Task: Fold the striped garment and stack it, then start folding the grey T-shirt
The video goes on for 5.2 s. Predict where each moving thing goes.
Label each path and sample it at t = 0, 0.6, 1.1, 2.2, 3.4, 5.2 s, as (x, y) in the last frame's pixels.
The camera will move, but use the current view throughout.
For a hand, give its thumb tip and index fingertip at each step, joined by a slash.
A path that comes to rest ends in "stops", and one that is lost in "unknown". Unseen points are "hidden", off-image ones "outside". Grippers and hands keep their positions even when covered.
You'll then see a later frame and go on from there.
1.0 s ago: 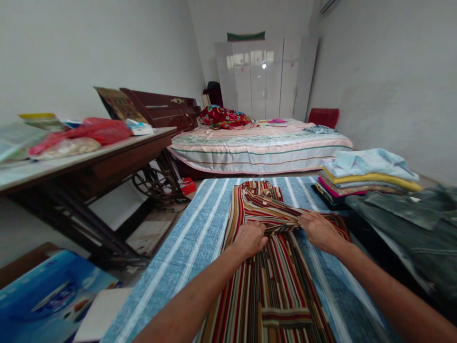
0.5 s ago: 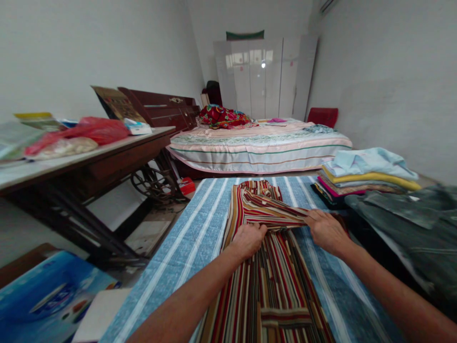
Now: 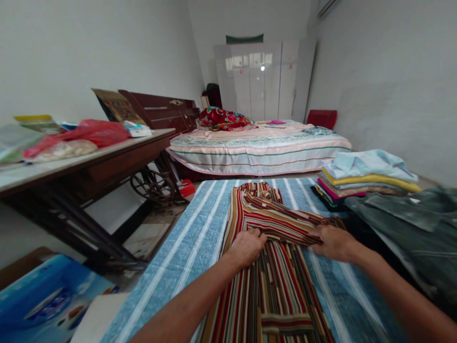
red and tan striped garment: (264, 252) (263, 251) (265, 249) (266, 245) stops
left hand: (259, 243)/(262, 243) (257, 246)/(261, 246) (257, 243)/(260, 244) (268, 202)/(270, 202) (272, 199)/(272, 200) unknown
right hand: (313, 244)/(309, 239) (305, 216)/(308, 212) (314, 204)/(316, 204) (335, 230)/(335, 222) (342, 234)/(342, 240) (299, 217)/(294, 198)

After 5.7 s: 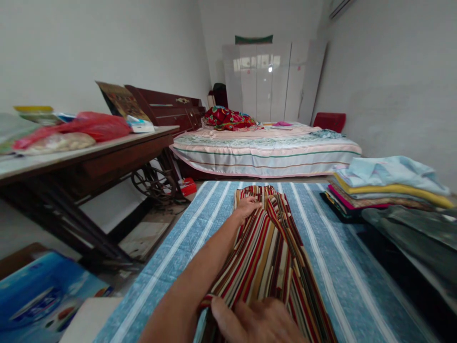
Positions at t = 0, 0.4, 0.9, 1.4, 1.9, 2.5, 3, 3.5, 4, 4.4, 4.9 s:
red and tan striped garment: (268, 262) (270, 265) (269, 271) (266, 270) (268, 273) (270, 303) (269, 317) (267, 305) (273, 277) (273, 272) (272, 271)
right hand: (226, 333)/(215, 303) outside/(221, 339) (275, 299)/(271, 276) (274, 304)/(276, 261) (274, 304)/(276, 261) outside/(286, 296) outside/(286, 303) (296, 309)/(291, 277) (296, 271)/(299, 249) (296, 272)/(295, 248) (295, 273)/(294, 251)

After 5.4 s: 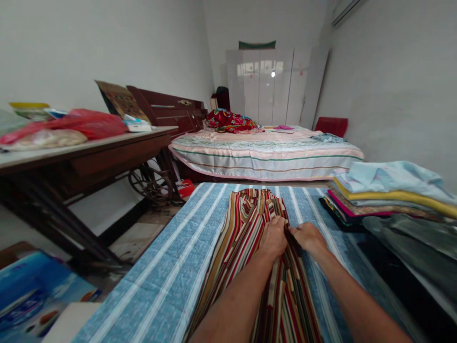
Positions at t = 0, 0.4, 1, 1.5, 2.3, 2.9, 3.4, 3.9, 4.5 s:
red and tan striped garment: (257, 276) (260, 273) (259, 274) (258, 272) (259, 268) (259, 267) (261, 265) (261, 270) (261, 270)
left hand: (283, 229)/(288, 224) (283, 233)/(287, 221) (285, 233)/(287, 221) (283, 231)/(287, 222) (281, 210)/(279, 207) (271, 202)/(271, 201) unknown
right hand: (290, 228)/(294, 238) (287, 228)/(290, 233) (287, 230)/(289, 235) (291, 223)/(289, 221) (285, 226)/(278, 217) (286, 226)/(279, 218) (284, 223)/(277, 218) stops

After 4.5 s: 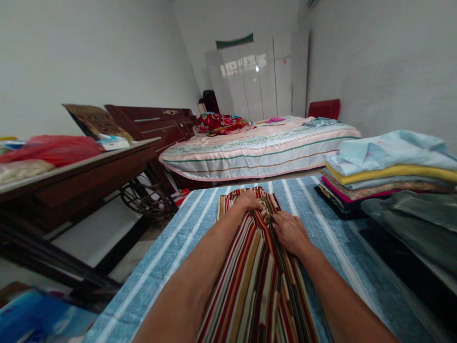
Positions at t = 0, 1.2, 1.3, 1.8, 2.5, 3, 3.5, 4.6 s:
left hand: (262, 208)/(257, 206) (265, 202)/(261, 199) (263, 205)/(260, 203) (260, 207)/(257, 204) (260, 206)/(258, 202) (265, 203)/(266, 202) (270, 210)/(270, 208) (275, 209)/(276, 208)
right hand: (275, 224)/(271, 222) (269, 228)/(267, 218) (269, 229)/(267, 219) (276, 223)/(272, 221) (278, 219)/(283, 223) (279, 217)/(280, 220) (282, 221)/(281, 213) (277, 221)/(280, 214)

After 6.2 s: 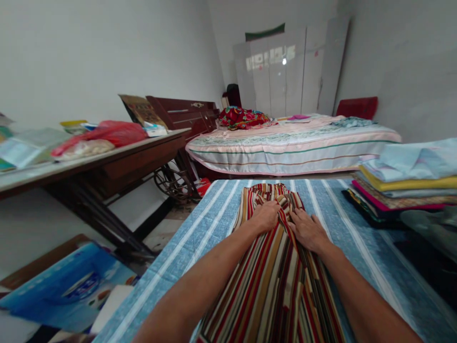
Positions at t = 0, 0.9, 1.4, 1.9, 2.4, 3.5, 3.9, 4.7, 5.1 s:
red and tan striped garment: (276, 271) (283, 268) (281, 268) (279, 268) (276, 274) outside outside outside outside
left hand: (277, 215)/(282, 212) (281, 198)/(282, 194) (279, 197)/(279, 195) (284, 203)/(285, 200) (266, 213)/(268, 216) unknown

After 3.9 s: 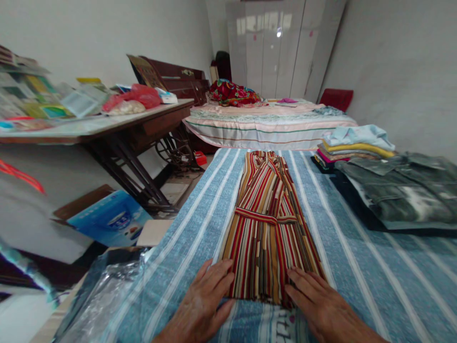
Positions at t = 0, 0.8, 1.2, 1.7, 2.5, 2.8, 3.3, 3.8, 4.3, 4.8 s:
red and tan striped garment: (268, 210) (269, 210) (269, 209) (268, 209) (268, 201) (267, 195) stops
left hand: (226, 299)/(237, 279) (241, 296)/(254, 282) (244, 284)/(253, 282) (242, 283)/(254, 278) (245, 222)/(247, 230) (247, 201)/(249, 207) (249, 199)/(250, 202) (247, 198)/(247, 199) (242, 241)/(255, 219) (247, 233)/(258, 215)
right hand: (310, 307)/(285, 289) (309, 305)/(285, 286) (296, 302)/(285, 284) (303, 297)/(285, 285) (294, 226)/(284, 237) (286, 205)/(278, 211) (288, 205)/(282, 205) (295, 201)/(291, 201) (300, 242)/(278, 221) (290, 237)/(276, 218)

